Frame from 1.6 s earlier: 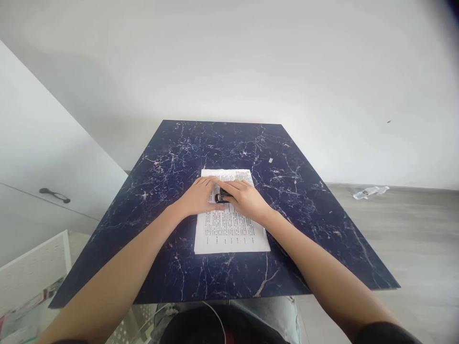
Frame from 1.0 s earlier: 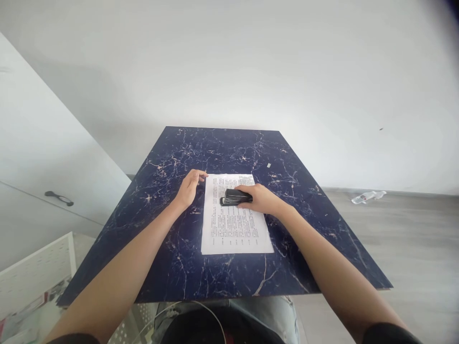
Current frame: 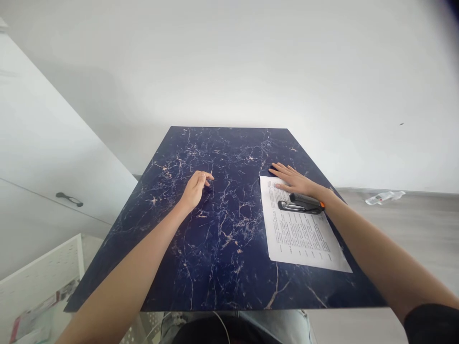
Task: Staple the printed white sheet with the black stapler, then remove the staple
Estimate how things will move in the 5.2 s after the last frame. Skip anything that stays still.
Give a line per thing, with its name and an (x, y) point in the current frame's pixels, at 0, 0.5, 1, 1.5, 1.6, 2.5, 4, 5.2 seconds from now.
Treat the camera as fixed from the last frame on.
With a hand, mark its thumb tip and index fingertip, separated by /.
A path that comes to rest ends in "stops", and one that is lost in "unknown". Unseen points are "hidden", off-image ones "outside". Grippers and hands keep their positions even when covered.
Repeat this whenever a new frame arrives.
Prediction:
printed white sheet: (299, 224) (265, 219) (190, 223) (181, 222) (181, 222) (237, 226) stops
black stapler: (303, 204) (269, 200) (196, 201) (188, 202) (189, 203) (245, 206) stops
left hand: (204, 173)/(213, 179) (171, 161)/(182, 167) (112, 163)/(120, 183) (114, 162)/(121, 183) (119, 161)/(125, 182) (161, 161)/(156, 180) (214, 186)/(203, 196) (206, 170)/(217, 178)
right hand: (277, 186)/(269, 169) (248, 183)/(242, 167) (174, 186)/(173, 170) (175, 190)/(164, 186) (181, 195)/(165, 196) (234, 202)/(220, 194) (318, 222)/(313, 217) (264, 217)/(250, 210)

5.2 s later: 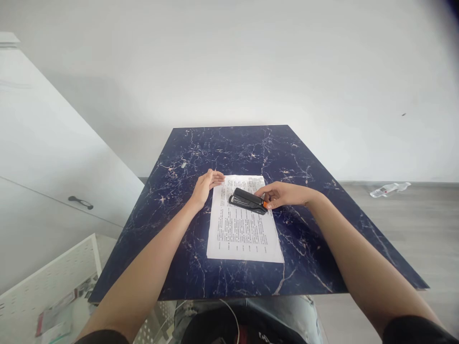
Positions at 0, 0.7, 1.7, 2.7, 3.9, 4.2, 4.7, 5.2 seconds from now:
black stapler: (248, 201) (248, 201) (240, 187) (238, 186) (241, 196) stops
silver staple strip: hidden hidden hidden hidden (225, 203) (236, 209) (233, 213) (291, 167)
left hand: (211, 168)/(222, 176) (207, 166)/(220, 173) (223, 180)/(227, 177) (225, 182)/(228, 181) (220, 202)/(223, 199) (225, 210)/(211, 199) (227, 211)/(211, 201) (173, 166)/(176, 168)
right hand: (269, 210)/(255, 204) (264, 209)/(254, 202) (251, 190)/(236, 187) (251, 191)/(235, 188) (241, 203)/(240, 193) (233, 214)/(228, 202) (233, 214)/(226, 214) (290, 166)/(291, 164)

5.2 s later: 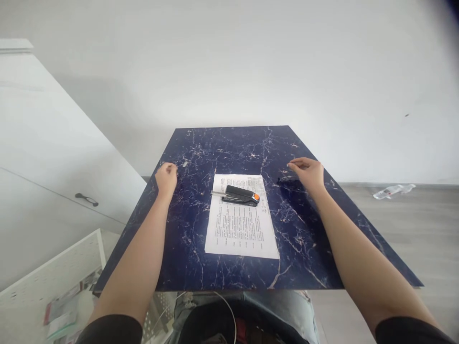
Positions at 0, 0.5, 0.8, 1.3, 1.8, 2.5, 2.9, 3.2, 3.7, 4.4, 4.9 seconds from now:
printed white sheet: (240, 216) (240, 216) (240, 216) (240, 216) (240, 216) (240, 216) (240, 216) (240, 216) (240, 216) (240, 213) (236, 207)
black stapler: (240, 196) (240, 196) (240, 196) (240, 196) (240, 196) (240, 196) (241, 196) (240, 195) (239, 194) (265, 176) (271, 181)
silver staple strip: hidden (190, 171) (196, 167) (215, 179) (218, 191) (219, 191) (219, 192) hidden hidden hidden hidden
left hand: (175, 164)/(177, 167) (190, 173)/(191, 173) (197, 170)/(198, 167) (216, 182)/(218, 179) (223, 195)/(224, 192) (222, 195)/(223, 193) (222, 196)/(223, 193) (213, 193)/(221, 188) (228, 191)/(230, 184) (223, 187)/(226, 178) (215, 177)/(219, 174)
right hand: (288, 165)/(289, 164) (287, 165)/(287, 165) (288, 168)/(283, 165) (280, 170)/(275, 165) (247, 184)/(241, 185) (249, 184)/(242, 185) (248, 184)/(243, 186) (243, 202)/(236, 188) (243, 204)/(234, 186) (264, 181)/(261, 173) (275, 183)/(269, 179)

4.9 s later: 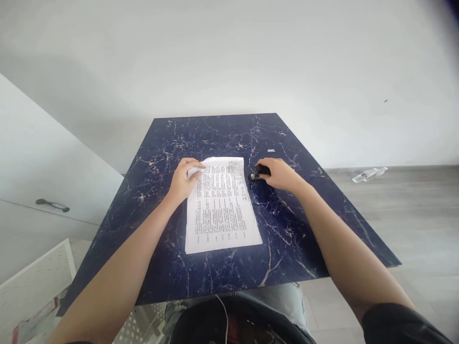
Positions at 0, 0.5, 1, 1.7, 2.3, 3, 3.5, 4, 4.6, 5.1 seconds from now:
printed white sheet: (222, 204) (222, 204) (223, 205) (224, 206) (224, 205) (224, 207) (229, 209) (230, 207) (242, 206) (284, 209)
black stapler: (260, 173) (254, 176) (248, 176) (246, 177) (243, 179) (260, 170) (256, 165) (226, 187) (241, 188) (288, 190)
left hand: (198, 172)/(203, 168) (199, 173)/(204, 168) (200, 174)/(204, 169) (200, 175)/(204, 169) (200, 175)/(205, 170) (201, 176)/(206, 174) (212, 200)/(217, 186) (214, 205)/(220, 182) (197, 171)/(205, 173) (187, 163)/(197, 167)
right hand: (263, 175)/(256, 171) (246, 174)/(245, 175) (250, 162)/(249, 176) (250, 165)/(250, 177) (245, 169)/(246, 177) (263, 155)/(266, 169) (258, 173)/(256, 163) (227, 193)/(222, 181) (246, 196)/(242, 188) (297, 174)/(284, 172)

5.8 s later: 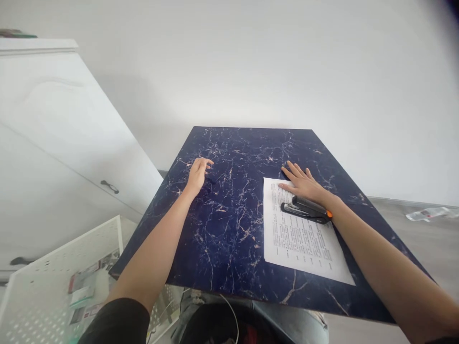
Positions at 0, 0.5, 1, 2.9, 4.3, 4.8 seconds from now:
printed white sheet: (303, 230) (217, 216) (195, 212) (261, 217) (264, 220) (264, 220)
black stapler: (307, 209) (224, 198) (199, 196) (266, 201) (267, 201) (263, 196)
left hand: (205, 159)/(211, 164) (156, 161)/(162, 162) (156, 165)/(157, 165) (230, 187)/(239, 186) (235, 168)/(241, 175) (234, 168)/(240, 172)
right hand: (280, 185)/(280, 167) (205, 178)/(211, 164) (186, 171)/(184, 164) (254, 193)/(241, 188) (285, 209)/(272, 204) (266, 205)/(266, 203)

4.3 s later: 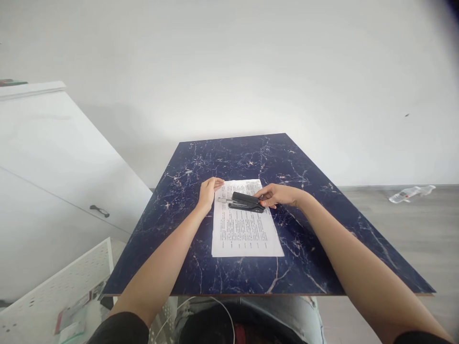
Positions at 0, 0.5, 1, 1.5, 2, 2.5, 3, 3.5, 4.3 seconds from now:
black stapler: (247, 202) (242, 198) (239, 187) (249, 189) (244, 203) stops
left hand: (216, 176)/(222, 182) (214, 176)/(221, 179) (228, 181)/(229, 180) (209, 173)/(207, 172) (242, 198)/(234, 190) (228, 183)/(225, 182) (196, 180)/(193, 173) (191, 180)/(194, 179) (222, 200)/(219, 197)
right hand: (261, 206)/(252, 204) (246, 205)/(246, 203) (250, 189)/(240, 187) (251, 198)/(251, 194) (243, 199)/(236, 189) (250, 189)/(249, 190) (276, 177)/(272, 171) (278, 175)/(273, 172) (243, 210)/(238, 200)

